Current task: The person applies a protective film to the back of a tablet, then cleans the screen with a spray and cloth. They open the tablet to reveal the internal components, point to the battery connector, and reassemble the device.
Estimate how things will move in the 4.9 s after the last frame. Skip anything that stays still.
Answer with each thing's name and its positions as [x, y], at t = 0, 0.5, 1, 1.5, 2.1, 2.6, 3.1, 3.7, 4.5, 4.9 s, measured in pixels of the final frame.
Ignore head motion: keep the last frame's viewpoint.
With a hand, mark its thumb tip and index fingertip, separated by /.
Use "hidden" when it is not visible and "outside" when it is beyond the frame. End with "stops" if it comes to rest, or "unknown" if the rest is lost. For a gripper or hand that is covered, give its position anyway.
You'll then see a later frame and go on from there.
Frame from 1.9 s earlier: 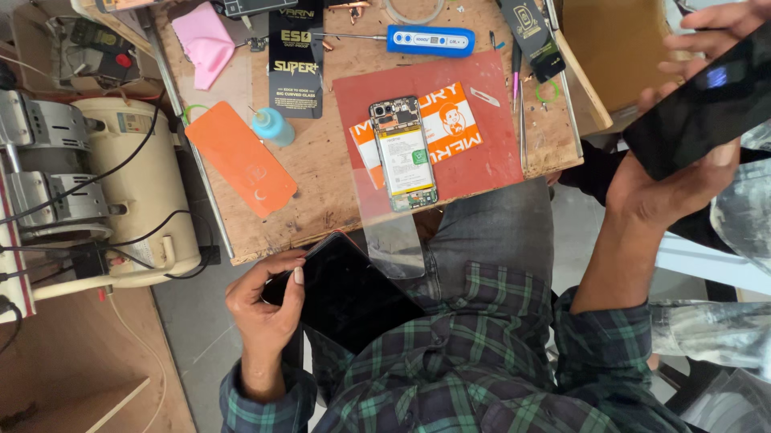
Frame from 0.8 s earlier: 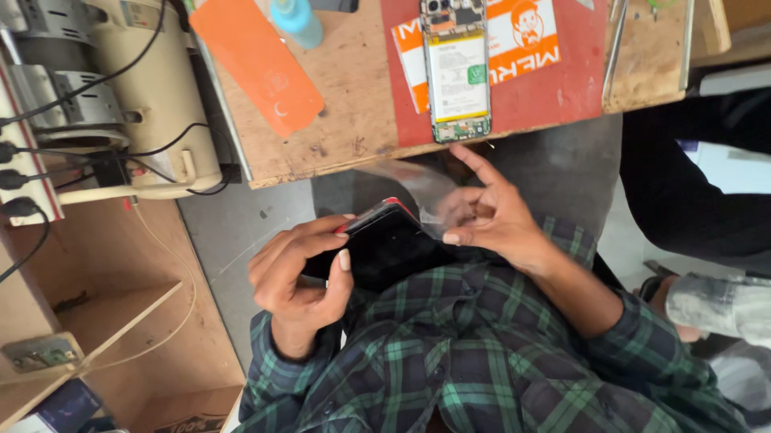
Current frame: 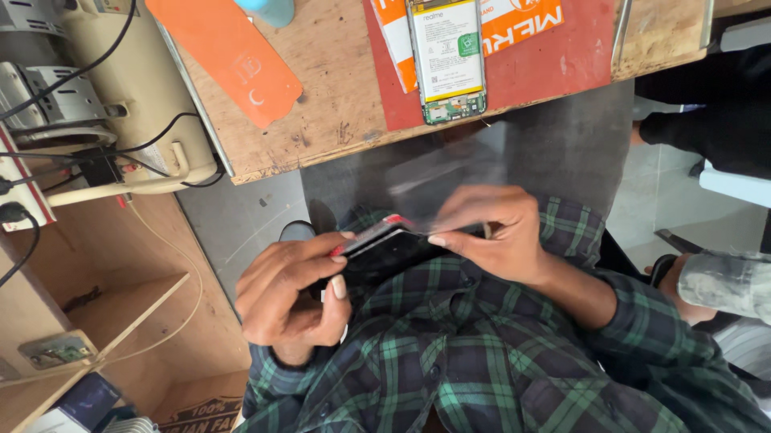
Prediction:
black tablet with red patterned back: [383, 254] [388, 247] [391, 245] [410, 271] [403, 274] [362, 261] [357, 223] [362, 215] stops
clear plastic sheet: [448, 186] [472, 209] [486, 282] [571, 310] [575, 324] [480, 208] [395, 149] [392, 121] [398, 125] [397, 132]
light blue squeeze bottle: [270, 10] [270, 10] [270, 10] [270, 10] [270, 10] [270, 10] [273, 12] [447, 212] [451, 195] [479, 147]
left hand: [344, 266]/[335, 254] [355, 266]/[344, 254] [362, 267]/[351, 253] [386, 318]/[370, 298] [404, 344]/[385, 321] [314, 265]/[310, 254] [303, 182]/[296, 182] [310, 160]/[304, 167] [319, 154]/[309, 164] [321, 154]/[309, 164]
right hand: [436, 235]/[441, 226] [443, 242]/[447, 236] [446, 242]/[452, 237] [459, 265]/[461, 257] [461, 283]/[466, 271] [451, 242]/[437, 197] [267, 21]/outside [438, 218]/[439, 176] [446, 205]/[444, 163] [481, 146]/[487, 105]

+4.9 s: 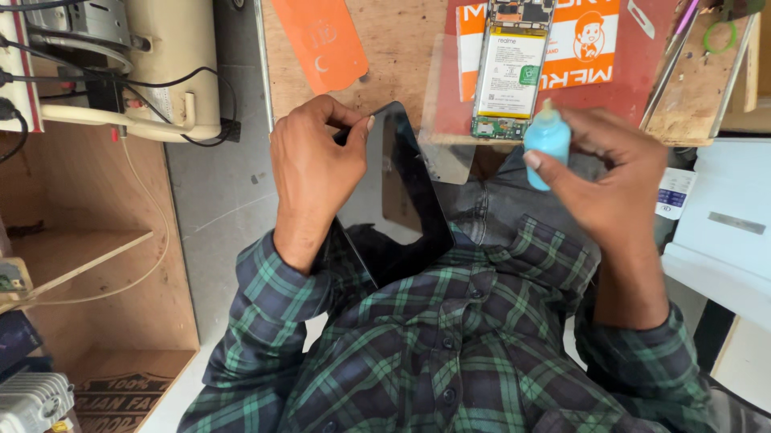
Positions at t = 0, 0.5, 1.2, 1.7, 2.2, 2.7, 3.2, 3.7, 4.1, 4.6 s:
black tablet with red patterned back: [392, 198] [392, 200] [398, 203] [420, 207] [423, 212] [421, 213] [417, 209] [415, 215] [426, 253] [418, 273]
clear plastic sheet: [451, 118] [460, 147] [465, 152] [528, 142] [513, 160] [505, 215] [501, 223] [486, 224] [526, 233] [498, 273]
light blue squeeze bottle: [546, 147] [430, 6] outside outside outside outside outside outside outside hidden
left hand: [367, 120]/[352, 127] [370, 126]/[357, 134] [377, 153]/[361, 153] [396, 174]/[381, 173] [395, 185]/[378, 181] [392, 185]/[376, 181] [385, 182]/[376, 179] [383, 186]/[374, 184] [380, 275]/[367, 257] [374, 320]/[343, 302]
right hand: [533, 152]/[551, 113] outside [527, 128]/[527, 146] [461, 208]/[466, 204] [458, 220]/[464, 217] [457, 236]/[463, 234] [454, 237]/[461, 236] [455, 247]/[463, 244] [470, 258]/[471, 253] [467, 271]/[472, 259]

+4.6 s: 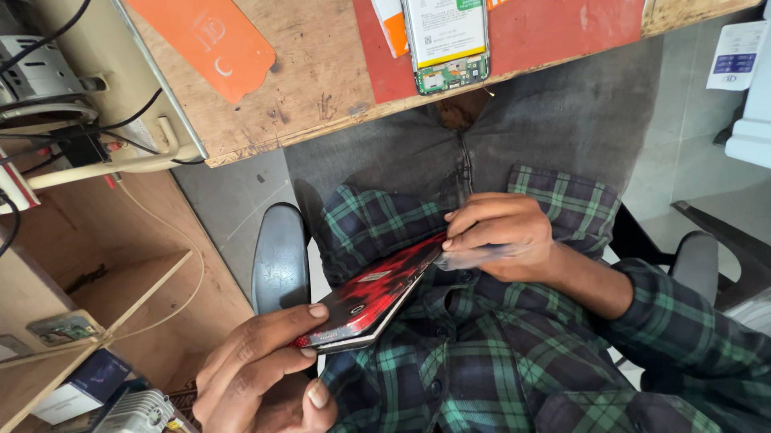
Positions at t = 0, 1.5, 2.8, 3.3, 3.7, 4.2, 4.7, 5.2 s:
black tablet with red patterned back: [373, 295] [296, 197] hidden hidden [224, 136] [284, 205] [311, 210] [312, 219]
clear plastic sheet: [484, 255] [367, 142] hidden hidden [292, 56] [368, 137] [416, 133] [421, 181]
light blue squeeze bottle: hidden outside [411, 118] outside hidden hidden hidden hidden
left hand: [328, 364]/[297, 349] [214, 154]/[204, 164] unknown
right hand: [451, 259]/[452, 247] outside [400, 135]/[396, 91] outside unknown

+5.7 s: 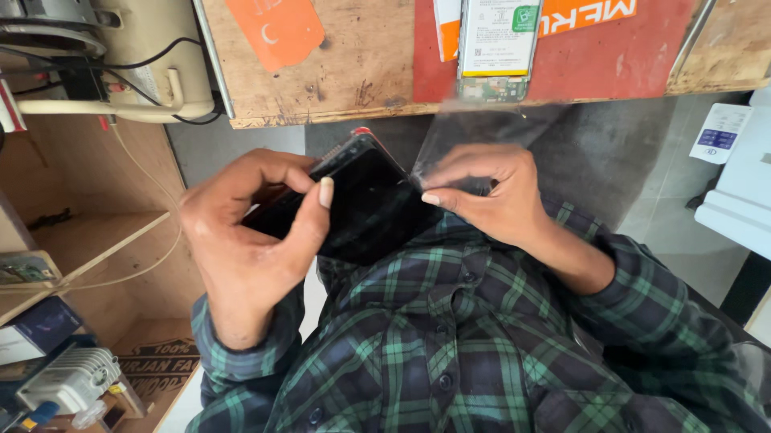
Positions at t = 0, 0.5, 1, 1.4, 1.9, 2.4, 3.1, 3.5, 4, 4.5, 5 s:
black tablet with red patterned back: [364, 202] [356, 211] [344, 224] [373, 226] [434, 213] [469, 231] [422, 240] [434, 233] [464, 207] [389, 191] [398, 190]
clear plastic sheet: [482, 138] [503, 239] [470, 250] [494, 240] [573, 269] [615, 337] [712, 279] [665, 349] outside [497, 230] [571, 254]
left hand: [320, 184]/[303, 191] [367, 210]/[359, 190] [286, 184]/[404, 147] [338, 130]/[437, 150] [420, 150]/[477, 161] [464, 196]/[486, 179] [475, 299]/[473, 248] [488, 286]/[495, 248] [398, 215]/[394, 198] [335, 149]/[345, 140] [338, 146]/[348, 141]
right hand: [431, 195]/[434, 184] [425, 169]/[419, 150] [401, 195]/[386, 176] [415, 185]/[396, 161] [479, 189]/[486, 170] [517, 230]/[519, 206] [537, 243]/[557, 209] [544, 244]/[552, 222] [596, 211]/[606, 198] [506, 201]/[513, 190] [500, 220]/[508, 203]

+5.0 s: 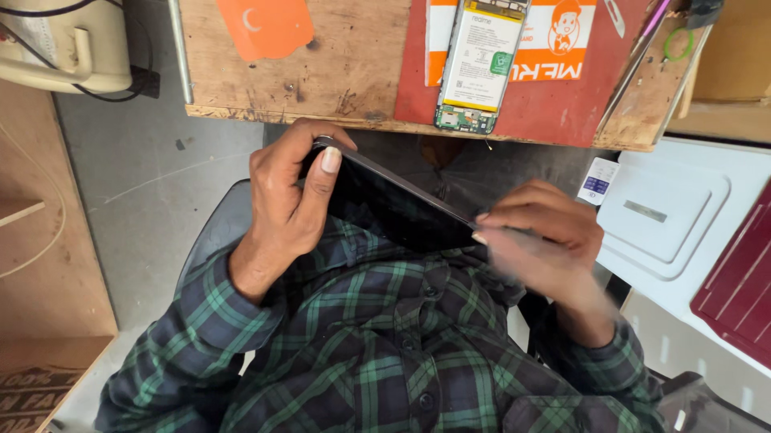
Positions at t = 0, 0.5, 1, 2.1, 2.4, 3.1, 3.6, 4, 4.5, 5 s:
black tablet with red patterned back: [392, 198] [392, 200] [413, 195] [427, 193] [420, 196] [426, 204] [401, 209] [403, 207] [403, 214] [368, 208]
clear plastic sheet: [542, 271] [565, 252] [630, 251] [601, 279] [576, 294] [591, 249] [519, 229] [496, 180] [466, 155] [410, 85]
left hand: [337, 145]/[343, 142] [303, 129]/[322, 148] [299, 134]/[319, 151] [480, 251]/[492, 222] [477, 251]/[490, 224] [358, 160]/[365, 156] [335, 149]/[355, 175] [345, 145]/[359, 169] [335, 143]/[350, 156] [282, 122]/[315, 141]
right hand: [479, 236]/[490, 220] [497, 237]/[500, 224] [531, 225]/[533, 211] [520, 243]/[525, 230] [518, 250]/[530, 239] [498, 231]/[508, 221] [447, 208]/[458, 201] [442, 198]/[453, 191] [555, 9]/outside unknown

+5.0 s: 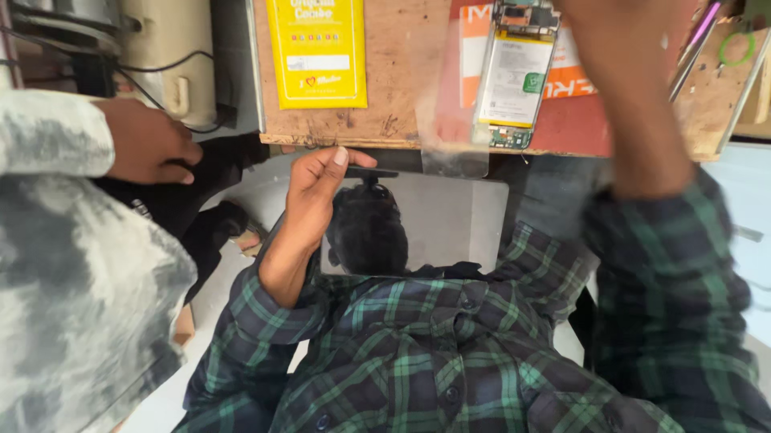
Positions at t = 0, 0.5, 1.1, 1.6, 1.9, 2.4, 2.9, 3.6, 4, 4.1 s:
black tablet with red patterned back: [416, 225] [420, 233] [415, 234] [418, 238] [410, 234] [397, 223] [390, 243] stops
clear plastic sheet: [455, 114] [458, 110] [457, 112] [457, 114] [449, 116] [455, 149] [503, 171] [520, 163] [504, 148] [502, 143]
light blue squeeze bottle: hidden [526, 180] [517, 183] [565, 136] outside [431, 4] hidden hidden hidden hidden
left hand: [343, 151]/[370, 165] [352, 148]/[380, 167] [353, 150]/[381, 168] [349, 150]/[378, 167] [344, 146]/[371, 167] [346, 120]/[370, 147] [390, 143]/[403, 172] [400, 131]/[418, 179] [401, 131]/[433, 155] [401, 132]/[434, 149]

